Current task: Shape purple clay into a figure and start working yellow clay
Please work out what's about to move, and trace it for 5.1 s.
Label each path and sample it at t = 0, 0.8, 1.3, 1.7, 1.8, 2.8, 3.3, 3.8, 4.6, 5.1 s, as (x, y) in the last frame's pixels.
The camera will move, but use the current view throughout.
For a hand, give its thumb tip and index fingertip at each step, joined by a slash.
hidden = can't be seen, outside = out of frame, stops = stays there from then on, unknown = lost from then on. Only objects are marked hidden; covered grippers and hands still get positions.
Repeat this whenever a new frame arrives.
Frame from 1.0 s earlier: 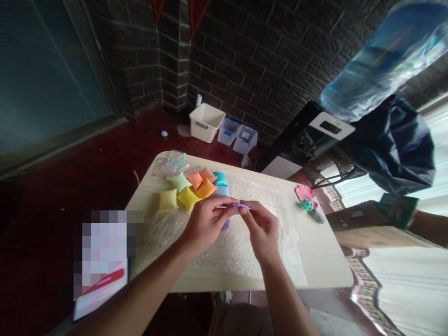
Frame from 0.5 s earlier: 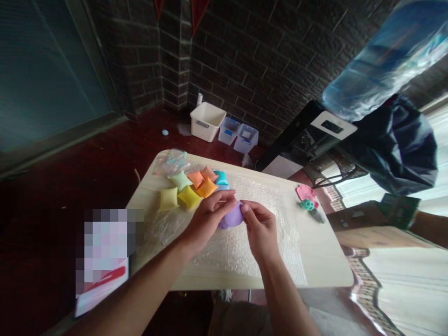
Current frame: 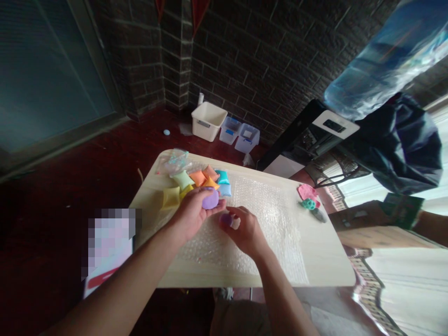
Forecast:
flat purple clay disc: (211, 198) hidden hidden hidden hidden hidden (207, 227) stops
small purple clay ball: (226, 220) (233, 214) (226, 218) (218, 223) (215, 228) (225, 228) (225, 227) (224, 227) (225, 229) (218, 220)
left hand: (215, 190)/(215, 189) (219, 184)/(235, 193) unknown
right hand: (223, 221)/(225, 210) (238, 206)/(233, 205) (198, 222)/(201, 186) (239, 205)/(219, 181) (225, 209)/(213, 184) (237, 217)/(227, 184) (238, 206)/(231, 184) (267, 210)/(237, 188) (255, 218)/(231, 200) (228, 214)/(223, 196)

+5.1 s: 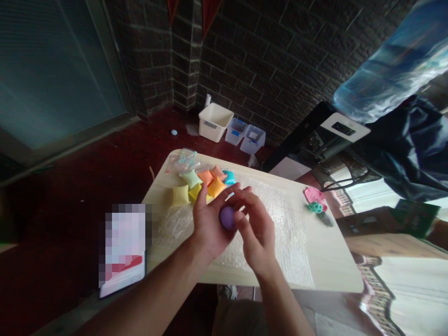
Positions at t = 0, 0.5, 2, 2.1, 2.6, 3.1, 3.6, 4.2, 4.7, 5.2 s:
flat purple clay disc: (217, 224) (217, 224) (225, 230) (224, 229) (228, 227) (239, 221) (241, 222) (243, 221) (244, 220) (245, 218)
small purple clay ball: (227, 217) (236, 209) (226, 224) (223, 223) (228, 224) hidden hidden hidden hidden hidden
left hand: (209, 180)/(238, 186) (209, 180)/(232, 184) (221, 214)/(220, 215) (223, 219)/(220, 218) (229, 236)/(228, 227) (243, 226)/(242, 216) (247, 223)/(244, 217) (249, 224)/(247, 216) (248, 218)/(246, 212) (249, 217)/(247, 211)
right hand: (237, 213)/(233, 195) (235, 212)/(236, 200) (226, 234)/(223, 216) (231, 229)/(228, 212) (228, 236)/(228, 226) (242, 223)/(238, 215) (246, 218)/(241, 211) (247, 216)/(245, 217) (249, 213)/(244, 215) (251, 211)/(242, 212)

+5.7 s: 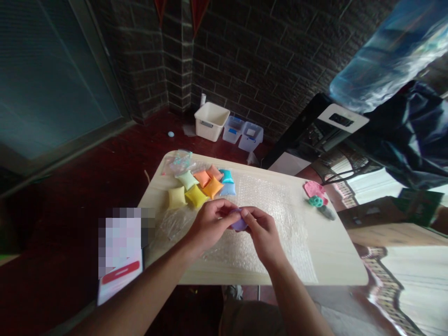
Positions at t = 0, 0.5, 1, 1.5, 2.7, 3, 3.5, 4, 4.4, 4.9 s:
flat purple clay disc: (239, 220) (241, 220) (243, 217) (242, 216) (244, 213) stops
left hand: (246, 212)/(241, 211) (247, 213)/(245, 211) (249, 217)/(247, 210) (247, 211)/(247, 208) (246, 212)/(247, 204) (245, 209)/(248, 204) (250, 214)/(250, 206) (246, 212)/(247, 200) (249, 217)/(249, 200) (247, 212)/(244, 196)
right hand: (243, 211)/(237, 214) (246, 211)/(239, 212) (249, 209)/(242, 211) (250, 209)/(242, 208) (255, 207)/(245, 204) (253, 209)/(245, 201) (247, 212)/(244, 203) (254, 210)/(248, 199) (247, 214)/(246, 199) (249, 217)/(248, 197)

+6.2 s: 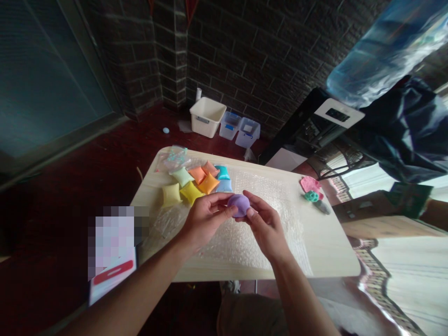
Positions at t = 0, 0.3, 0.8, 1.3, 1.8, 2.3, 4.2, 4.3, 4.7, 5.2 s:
flat purple clay disc: (239, 205) (241, 207) (237, 211) (225, 228) (233, 230) (230, 228) (316, 211) stops
left hand: (241, 208)/(239, 196) (244, 210)/(242, 199) (220, 190)/(233, 196) (224, 199)/(243, 208) (224, 201)/(243, 214) (219, 199)/(236, 210) (241, 217)/(245, 222) (242, 220)/(245, 224) (217, 197)/(217, 212) (195, 201)/(200, 204)
right hand: (244, 210)/(244, 194) (244, 210)/(243, 198) (242, 209)/(237, 202) (230, 218)/(229, 191) (243, 227)/(225, 194) (241, 217)/(224, 197) unknown

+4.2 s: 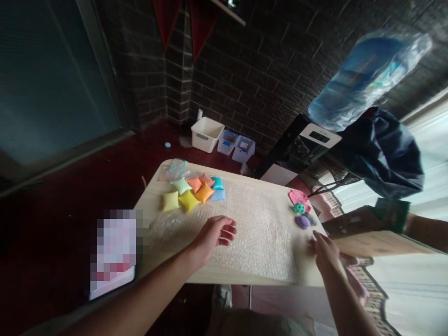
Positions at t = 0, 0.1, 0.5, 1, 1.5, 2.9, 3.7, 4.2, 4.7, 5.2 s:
pale yellow clay packet: (171, 201) (171, 201) (171, 201) (171, 201) (173, 199) (189, 186) (212, 204) (221, 211) stops
left hand: (231, 222)/(235, 227) (232, 223)/(235, 228) (211, 202)/(211, 215) (192, 205)/(196, 208) (173, 207)/(178, 192) (202, 186)/(197, 180) (214, 195)/(214, 199) (221, 201)/(220, 201) (220, 200)/(223, 202) (224, 202)/(227, 204)

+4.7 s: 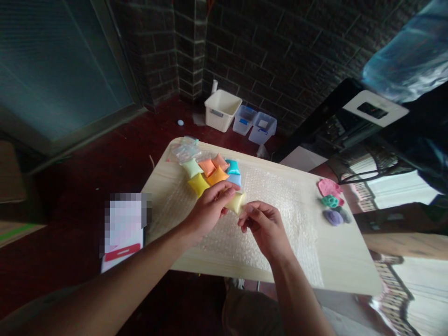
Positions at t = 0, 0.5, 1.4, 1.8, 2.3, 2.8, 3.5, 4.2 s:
pale yellow clay packet: (236, 203) (238, 205) (233, 212) (242, 203) (243, 208) (244, 208) (243, 211) (235, 217)
left hand: (237, 190)/(240, 191) (241, 192)/(244, 194) (234, 197)/(239, 197) (245, 205)/(235, 213) (239, 210)/(236, 217) (237, 210)/(235, 216) (238, 206)/(233, 211) (240, 229)/(234, 212)
right hand: (247, 207)/(244, 214) (250, 204)/(248, 217) (238, 212)/(241, 222) (243, 206)/(248, 218) (241, 214)/(242, 221) (242, 214)/(244, 228) (245, 214)/(248, 228) (241, 223)/(241, 236)

